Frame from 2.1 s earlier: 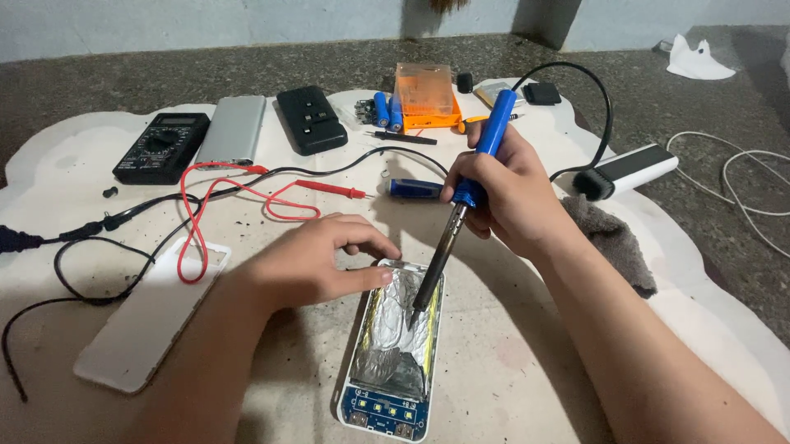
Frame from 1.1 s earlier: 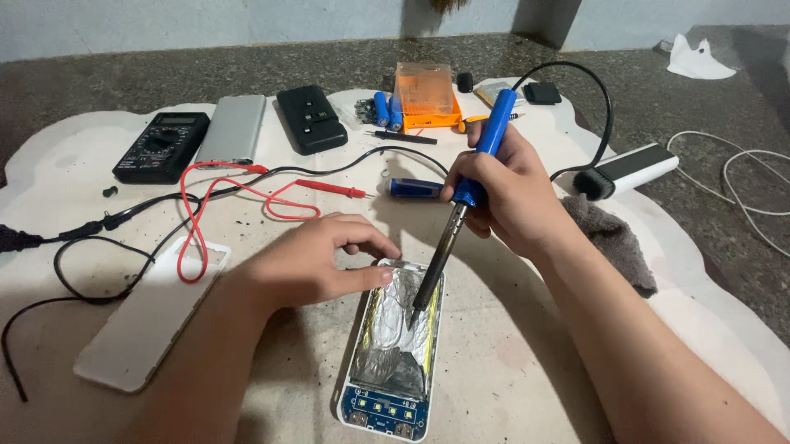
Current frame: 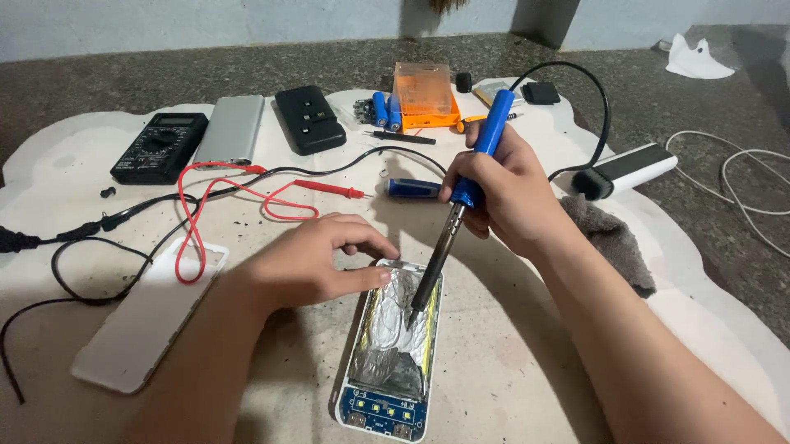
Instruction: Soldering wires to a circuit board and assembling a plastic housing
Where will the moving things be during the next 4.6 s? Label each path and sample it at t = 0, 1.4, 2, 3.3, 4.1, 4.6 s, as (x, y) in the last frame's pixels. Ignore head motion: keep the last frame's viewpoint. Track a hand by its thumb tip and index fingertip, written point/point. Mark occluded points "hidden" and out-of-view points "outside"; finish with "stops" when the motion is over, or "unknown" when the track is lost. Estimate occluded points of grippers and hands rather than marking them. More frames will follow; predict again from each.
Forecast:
blue-handled soldering iron: (464, 197) (482, 184) (483, 183) (436, 243) stops
left hand: (387, 280)/(393, 261) (389, 279)/(395, 259) (394, 285)/(397, 260) (400, 282)/(378, 266) (396, 287)/(385, 266) (395, 286)/(378, 269)
right hand: (458, 163)/(469, 137) (481, 144)/(494, 123) (484, 143)/(497, 123) (412, 210)/(414, 182) (417, 208)/(418, 179) (418, 206)/(419, 180)

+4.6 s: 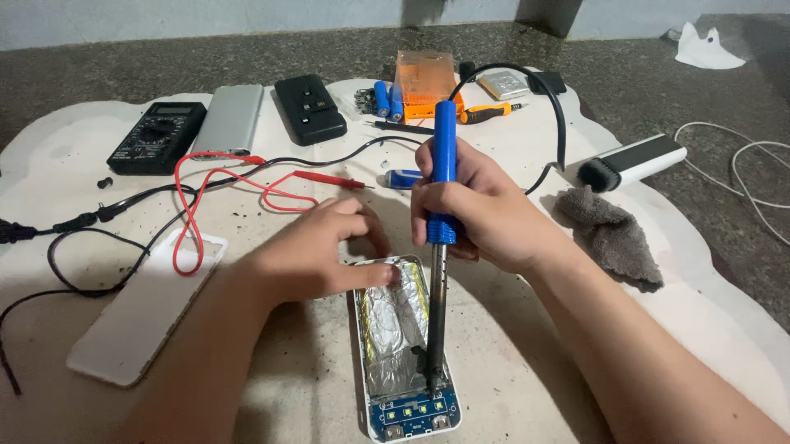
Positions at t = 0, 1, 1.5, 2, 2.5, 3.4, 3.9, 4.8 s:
blue-handled soldering iron: (441, 233) (427, 240) (429, 240) (430, 239) (430, 239) (433, 238) (419, 244) (422, 243)
left hand: (396, 280)/(379, 262) (393, 281)/(385, 258) (393, 279)/(385, 257) (395, 280)/(387, 258) (391, 280)/(385, 258) (394, 279)/(382, 261) (390, 277)/(386, 256) (337, 183)/(352, 176)
right hand: (419, 197)/(421, 171) (407, 206)/(409, 177) (407, 206)/(409, 177) (410, 205)/(410, 177) (408, 206)/(410, 177) (412, 203)/(414, 173) (405, 206)/(402, 178) (405, 207)/(404, 178)

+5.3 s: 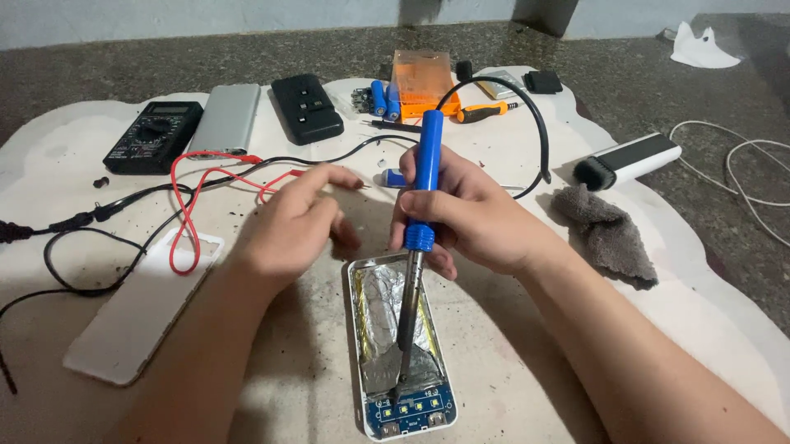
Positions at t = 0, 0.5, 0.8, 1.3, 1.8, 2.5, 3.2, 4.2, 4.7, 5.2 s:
left hand: (324, 212)/(362, 182) (378, 262)/(384, 247) (382, 268)/(389, 253) (390, 268)/(388, 254) (385, 260)/(374, 257) (388, 262)/(379, 258) (383, 263)/(377, 261) stops
right hand: (402, 205)/(401, 177) (402, 208)/(401, 178) (402, 208)/(401, 179) (403, 203)/(400, 176) (396, 217)/(403, 198) (394, 216)/(406, 198) (398, 216)/(410, 193) stops

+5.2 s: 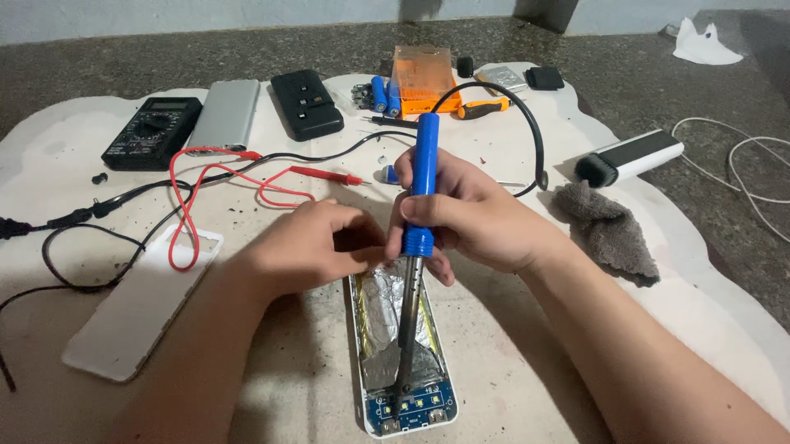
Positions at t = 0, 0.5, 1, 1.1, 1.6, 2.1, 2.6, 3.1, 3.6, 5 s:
blue-handled soldering iron: (417, 245) (439, 222) (436, 238) stops
right hand: (401, 211)/(411, 189) (425, 186)/(432, 162) (419, 202)/(419, 178) stops

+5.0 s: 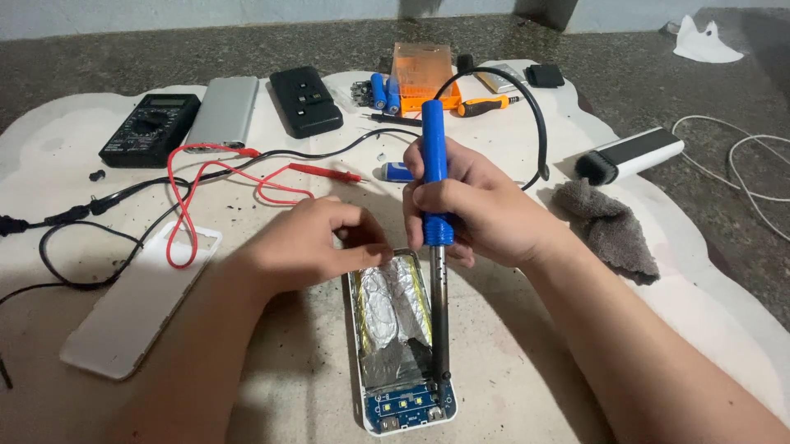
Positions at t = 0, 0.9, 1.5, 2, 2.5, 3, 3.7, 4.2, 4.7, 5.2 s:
blue-handled soldering iron: (437, 234) (434, 235) (434, 236) (434, 235) (435, 236) (436, 236) (440, 221) (419, 242) stops
right hand: (420, 204)/(420, 177) (415, 203)/(418, 179) (415, 202)/(418, 178) (419, 204)/(419, 179) (419, 203)/(419, 177) (417, 203)/(420, 177) (426, 181)/(433, 159) (405, 203)/(412, 179) stops

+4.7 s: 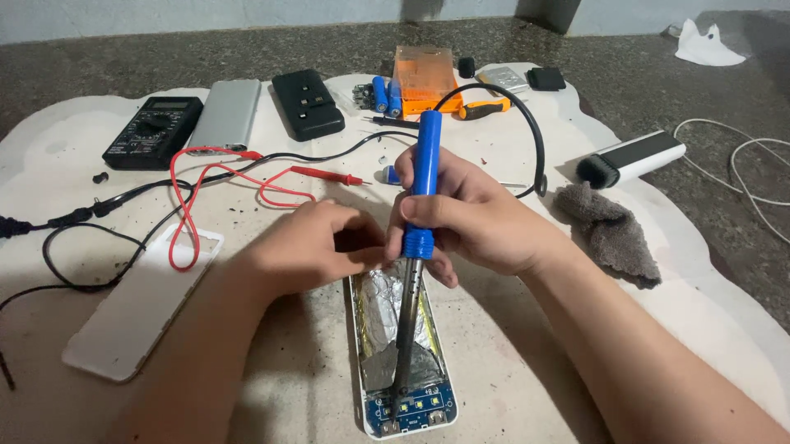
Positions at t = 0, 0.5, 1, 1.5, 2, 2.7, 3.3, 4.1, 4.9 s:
blue-handled soldering iron: (417, 247) (417, 248) (418, 247) (420, 243) (434, 229) (444, 144) (431, 164) (431, 153) (431, 153)
white and black rectangular device: (632, 158) (632, 158) (632, 158) (632, 158) (632, 158) (632, 158) (632, 158) (632, 158) (628, 136)
left hand: (381, 260)/(381, 262) (384, 258)/(384, 263) (385, 259)/(383, 263) (378, 258)/(376, 265) (391, 263)/(385, 258) (383, 260)/(381, 255) (382, 250)/(391, 250) (338, 204)/(341, 195) (339, 202)/(342, 200)
right hand: (402, 209)/(412, 187) (404, 210)/(411, 188) (404, 208)/(413, 189) (406, 203)/(414, 182) (423, 192)/(427, 169) (479, 125)/(457, 143) (441, 137)/(410, 179) (604, 98)/(607, 81) (630, 148)/(634, 132)

